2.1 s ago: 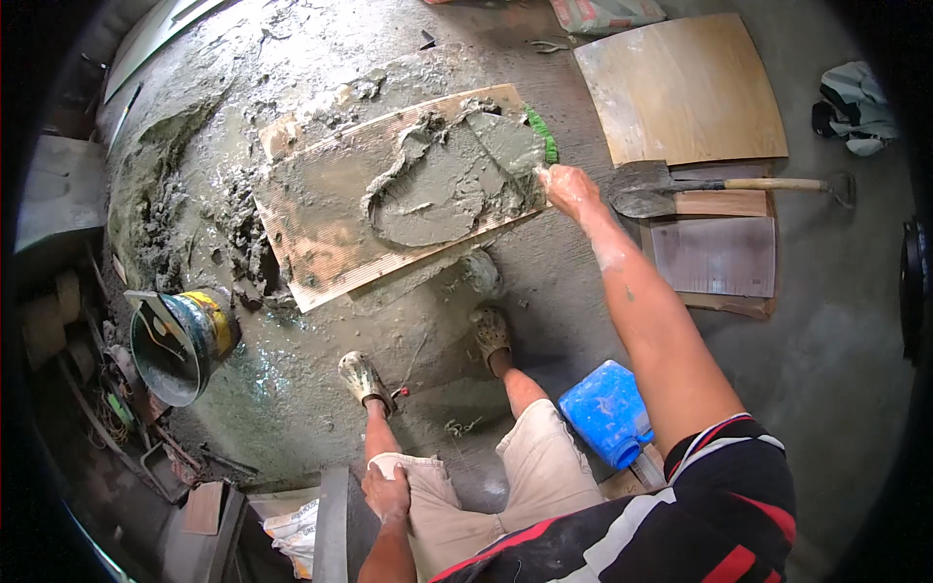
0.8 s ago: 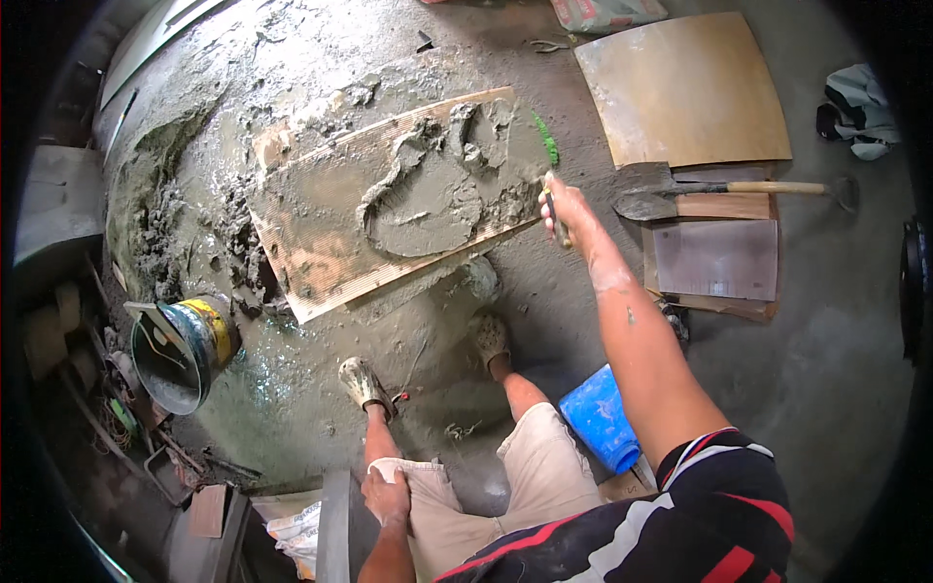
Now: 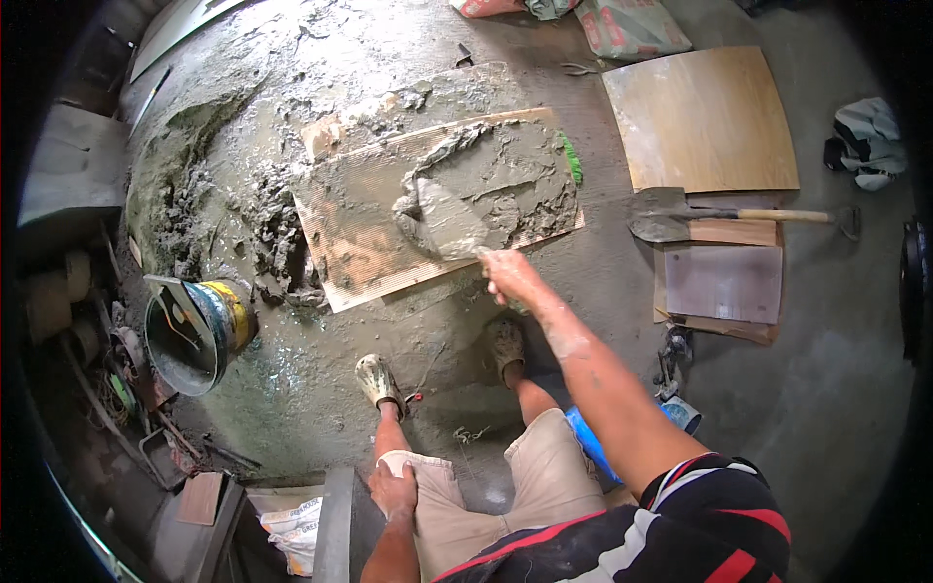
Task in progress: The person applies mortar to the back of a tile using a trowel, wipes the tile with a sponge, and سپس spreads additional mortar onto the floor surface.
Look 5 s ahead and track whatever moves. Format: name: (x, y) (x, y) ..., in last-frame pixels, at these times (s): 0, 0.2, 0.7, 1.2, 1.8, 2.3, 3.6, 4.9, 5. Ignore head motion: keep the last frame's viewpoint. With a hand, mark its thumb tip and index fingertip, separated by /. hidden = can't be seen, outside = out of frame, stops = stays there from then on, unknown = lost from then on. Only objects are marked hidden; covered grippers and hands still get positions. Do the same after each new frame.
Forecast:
pointed masonry trowel: (459, 235) (495, 182) (522, 200) (523, 215) (435, 266) (542, 247) (499, 197) (574, 160) (572, 161)
right hand: (482, 248)/(485, 272) (516, 204)/(517, 229) (538, 218)/(547, 227) (537, 233)/(530, 259) (455, 288)/(455, 314) (566, 275)/(574, 279) (515, 219)/(529, 226) (599, 181)/(607, 185) (596, 182)/(602, 188)

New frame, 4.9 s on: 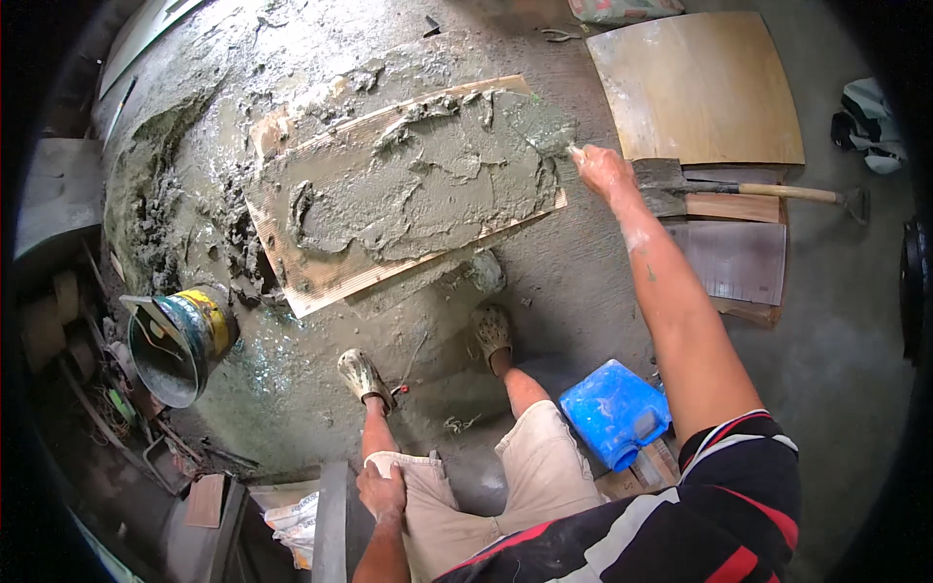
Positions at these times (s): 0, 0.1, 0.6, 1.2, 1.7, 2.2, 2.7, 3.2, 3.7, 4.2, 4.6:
pointed masonry trowel: (548, 133) (545, 133) (530, 140) (455, 168) (347, 231) (454, 148) (337, 219) (327, 203) (345, 255) (432, 245) (333, 308)
right hand: (578, 154)/(588, 159) (574, 156)/(582, 162) (552, 157)/(552, 181) (477, 181)/(470, 211) (368, 248)/(374, 272) (479, 159)/(482, 189) (364, 222)/(380, 249) (361, 223)/(374, 231) (373, 276)/(384, 295) (449, 282)/(453, 301) (361, 325)/(371, 349)

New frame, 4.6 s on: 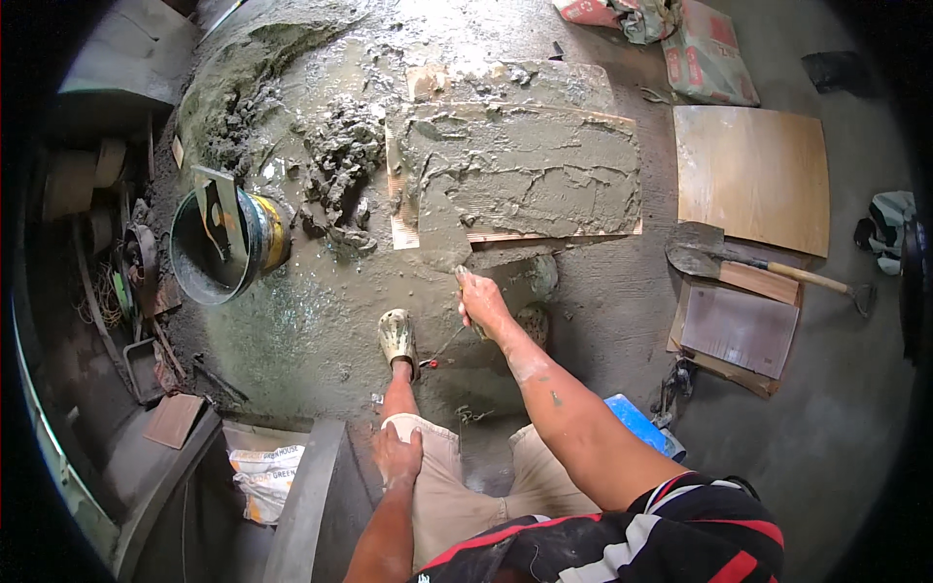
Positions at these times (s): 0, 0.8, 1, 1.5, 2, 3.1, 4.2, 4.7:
pointed masonry trowel: (445, 245) (567, 240) (475, 244) (487, 224) (468, 220) (478, 154) (461, 209) (610, 242)
right hand: (467, 269)/(465, 294) (575, 271)/(568, 292) (488, 268)/(478, 292) (516, 240)/(531, 261) (483, 244)/(494, 254) (496, 170)/(512, 181) (472, 252)/(480, 249) (612, 271)/(609, 282)

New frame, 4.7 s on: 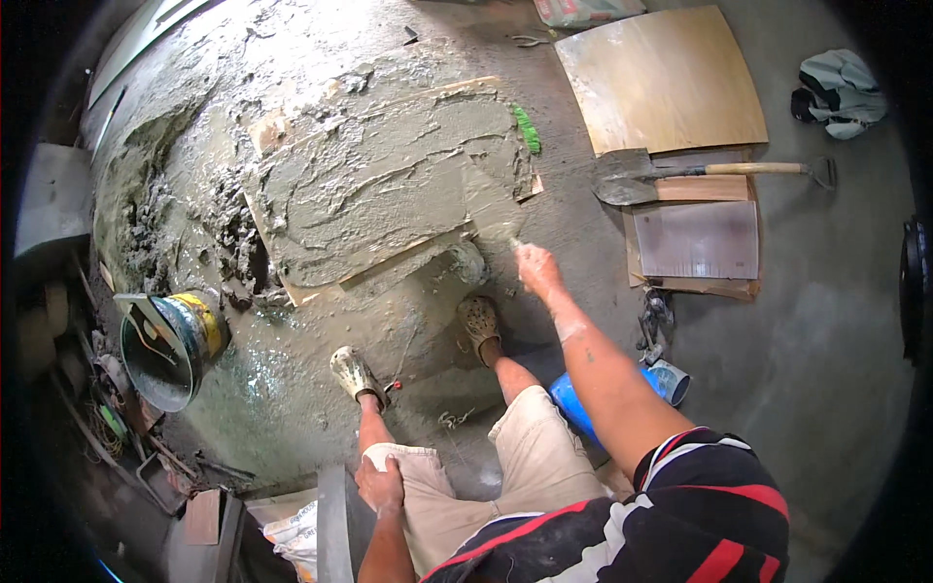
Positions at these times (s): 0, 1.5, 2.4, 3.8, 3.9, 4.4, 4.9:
pointed masonry trowel: (497, 219) (507, 207) (354, 295) (442, 149) (460, 142) (448, 177) (467, 174)
right hand: (509, 248)/(514, 258) (525, 231)/(524, 248) (386, 305)/(407, 305) (460, 158)/(474, 170) (479, 153)/(488, 176) (476, 188)/(471, 213) (493, 190)/(511, 193)

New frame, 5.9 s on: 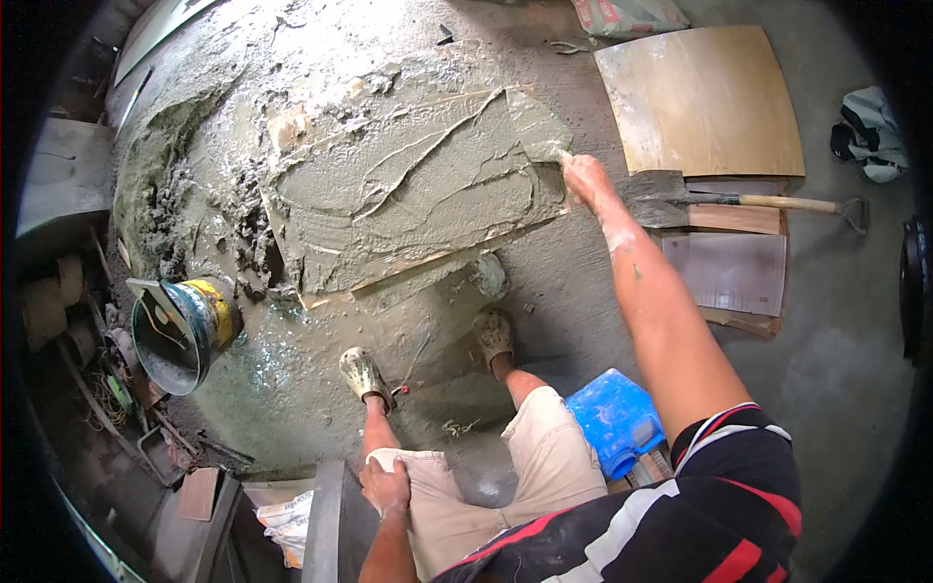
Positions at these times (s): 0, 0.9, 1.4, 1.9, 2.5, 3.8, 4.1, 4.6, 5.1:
pointed masonry trowel: (544, 137) (354, 273) (533, 215) (420, 287) (571, 329) (634, 278) (642, 302) (436, 360) (266, 324)
left hand: (399, 462)/(370, 458) (387, 465)/(360, 461) (385, 465)/(360, 461) (393, 459)/(365, 456) (300, 502)/(301, 503) (391, 542)/(382, 531) (360, 533)/(351, 520) (261, 507)/(253, 496) (287, 416)/(280, 399)
right hand: (564, 157)/(570, 180) (381, 290)/(394, 314) (540, 250)/(543, 265) (442, 310)/(433, 335) (595, 367)/(587, 388) (640, 306)/(627, 332) (646, 329)/(635, 346) (479, 402)/(482, 414) (280, 343)/(282, 364)

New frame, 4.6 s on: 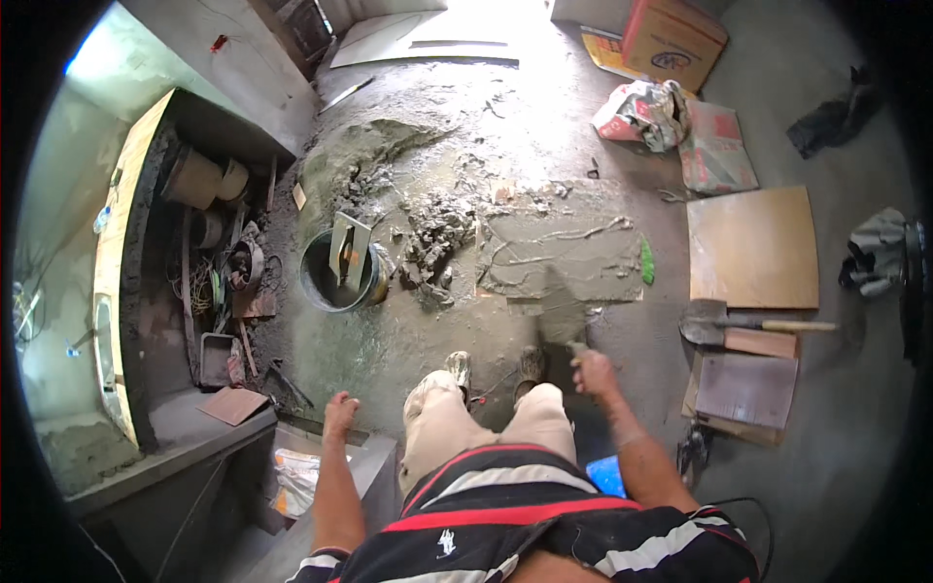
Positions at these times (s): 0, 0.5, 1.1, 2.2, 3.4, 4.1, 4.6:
pointed masonry trowel: (564, 322) (438, 287) (472, 250) (438, 233) (618, 271) (610, 296) (582, 283)
left hand: (355, 402)/(347, 396) (417, 351)/(413, 341) (425, 327)/(428, 324) (392, 333)/(386, 328) (402, 372)/(379, 364) stops
right hand: (578, 350)/(573, 365) (442, 303)/(437, 316) (467, 267)/(465, 280) (437, 249)/(431, 261) (618, 292)/(624, 300) (614, 311)/(608, 324) (592, 298)/(585, 313)

